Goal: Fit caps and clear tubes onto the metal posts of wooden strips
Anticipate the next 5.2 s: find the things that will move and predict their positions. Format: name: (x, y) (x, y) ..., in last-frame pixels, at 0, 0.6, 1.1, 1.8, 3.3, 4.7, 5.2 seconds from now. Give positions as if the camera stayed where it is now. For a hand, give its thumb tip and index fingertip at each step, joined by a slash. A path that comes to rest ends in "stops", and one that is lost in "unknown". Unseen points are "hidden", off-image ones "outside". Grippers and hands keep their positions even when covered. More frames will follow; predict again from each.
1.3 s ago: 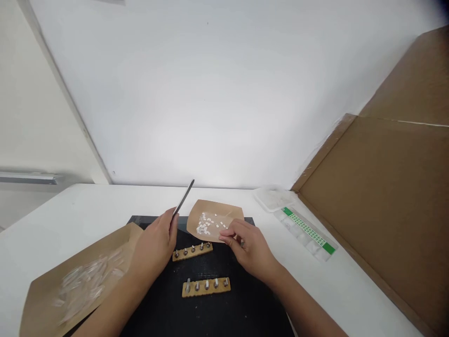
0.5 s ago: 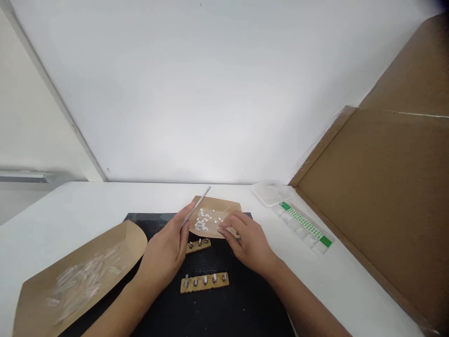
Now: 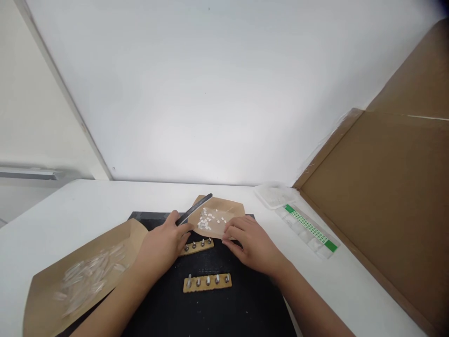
black nail file: (193, 210) (198, 218) (206, 212) (216, 219) (209, 225) stops
small paper tray with white dots: (217, 217) (212, 225) (211, 219) stops
clear plastic nail tip: (223, 237) (223, 239) (223, 227) (222, 216) (216, 216) stops
left hand: (187, 231)/(192, 228) (190, 244)/(191, 246) (194, 229)/(204, 208) (213, 234)/(205, 261) (207, 236)/(198, 259) (204, 236)/(197, 257) (205, 239)/(201, 259)
right hand: (225, 240)/(226, 241) (228, 240)/(229, 243) (226, 226)/(226, 230) (227, 216)/(223, 221) (217, 218)/(221, 230) (216, 218)/(220, 230) (219, 216)/(222, 227)

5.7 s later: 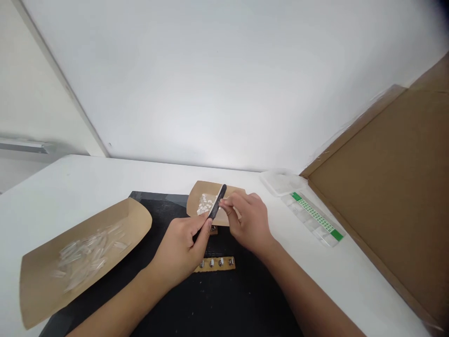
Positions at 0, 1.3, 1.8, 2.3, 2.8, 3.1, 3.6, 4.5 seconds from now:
black nail file: (213, 210) (214, 200) (220, 205) (214, 212) (213, 212) (214, 214) (215, 213) (209, 214)
clear plastic nail tip: (220, 201) (224, 217) (225, 211) (221, 209) (219, 210) (222, 210) (223, 210) (214, 214)
left hand: (210, 220)/(205, 242) (207, 216)/(209, 200) (210, 220)/(211, 208) (208, 217)/(213, 216) (212, 216)/(213, 210) (212, 220)/(216, 212) (213, 218)/(218, 211) (209, 217)/(213, 210)
right hand: (223, 206)/(226, 217) (224, 219)/(226, 213) (229, 213)/(228, 211) (227, 211)/(225, 215) (225, 212)/(224, 216) (225, 212)/(224, 215) (227, 212)/(225, 217) (221, 211)/(221, 220)

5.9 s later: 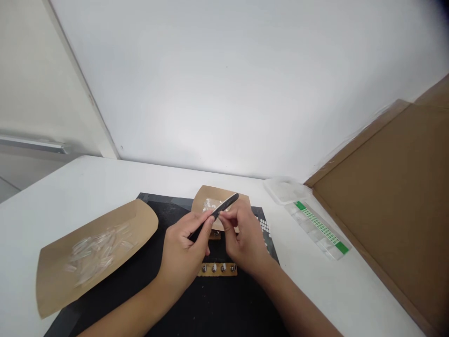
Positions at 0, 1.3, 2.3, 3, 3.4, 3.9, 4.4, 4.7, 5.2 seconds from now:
black nail file: (214, 214) (215, 216) (214, 217) (216, 216) (210, 209) (165, 195) (165, 198) (157, 205) (157, 205)
clear plastic nail tip: (220, 215) (226, 209) (222, 212) (221, 215) (224, 216) (217, 227) (214, 235) (220, 234) (222, 244)
left hand: (214, 220)/(218, 211) (215, 223)/(220, 213) (213, 221)/(220, 214) (213, 222)/(220, 215) (208, 215)/(209, 200) (168, 194)/(171, 191) (170, 196)/(171, 197) (211, 217)/(212, 209) (226, 238)/(229, 236)
right hand: (226, 214)/(226, 219) (228, 211)/(230, 216) (225, 215)/(227, 220) (224, 216)/(227, 220) (227, 217)/(227, 219) (220, 228)/(219, 229) (215, 241)/(220, 237) (219, 239)/(227, 238) (213, 252)/(228, 251)

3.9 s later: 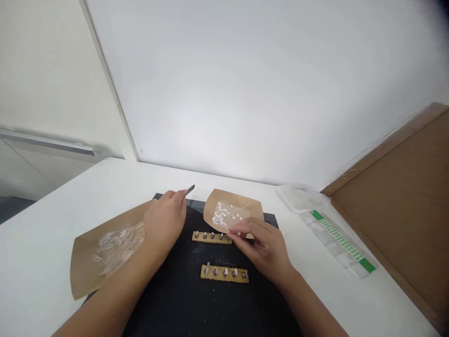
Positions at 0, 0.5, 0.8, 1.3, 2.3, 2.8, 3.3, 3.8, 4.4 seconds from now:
black nail file: (180, 198) (180, 200) (173, 206) stops
clear plastic nail tip: (229, 231) (227, 239) (233, 239) (235, 249) (222, 275) (218, 272) stops
left hand: (183, 197)/(185, 194) (184, 198)/(185, 200) (224, 221)/(225, 213) (239, 243)/(241, 241) (216, 212)/(204, 229) (213, 218)/(215, 221) (216, 224)/(217, 222) (214, 224)/(218, 219) (214, 224)/(218, 216)
right hand: (233, 233)/(232, 234) (228, 246)/(233, 241) (232, 243)/(240, 243) (227, 256)/(242, 256) (216, 292)/(226, 265) (211, 287)/(219, 265) (212, 282)/(218, 263) (211, 283)/(218, 264) (211, 300)/(219, 262)

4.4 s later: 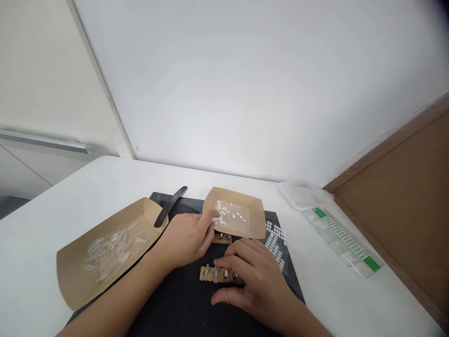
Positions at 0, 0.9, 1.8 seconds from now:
right hand: (210, 306)/(219, 265) (215, 275)/(224, 289) (215, 284)/(217, 288)

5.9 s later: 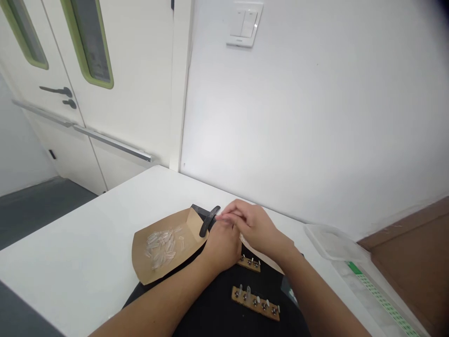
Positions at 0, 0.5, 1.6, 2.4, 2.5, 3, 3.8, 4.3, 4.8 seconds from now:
black nail file: (209, 220) (228, 216) (293, 227) (326, 251) (325, 250) (312, 248) (274, 229) (283, 237) (324, 252)
small paper tray with white dots: (265, 255) (265, 255) (265, 255) (265, 255) (265, 255) (265, 255) (268, 242) (264, 242) (268, 241)
clear plastic nail tip: (217, 217) (283, 268) (284, 270) (290, 249) (290, 247) (283, 247) (279, 251) (275, 254) (290, 252)
left hand: (247, 237)/(244, 226) (220, 215)/(218, 211) (244, 232)/(246, 223) (267, 252)/(268, 249) (268, 253)/(270, 250) (269, 250)/(263, 265) (240, 242)/(235, 244) (245, 251)/(240, 253) (264, 258)/(271, 251)
right hand: (226, 213)/(221, 218) (283, 258)/(290, 263) (296, 262)/(293, 265) (293, 250)/(287, 249) (294, 249)/(286, 250) (287, 248)/(283, 252) (283, 253)/(280, 257) (277, 256)/(274, 256) (296, 254)/(289, 254)

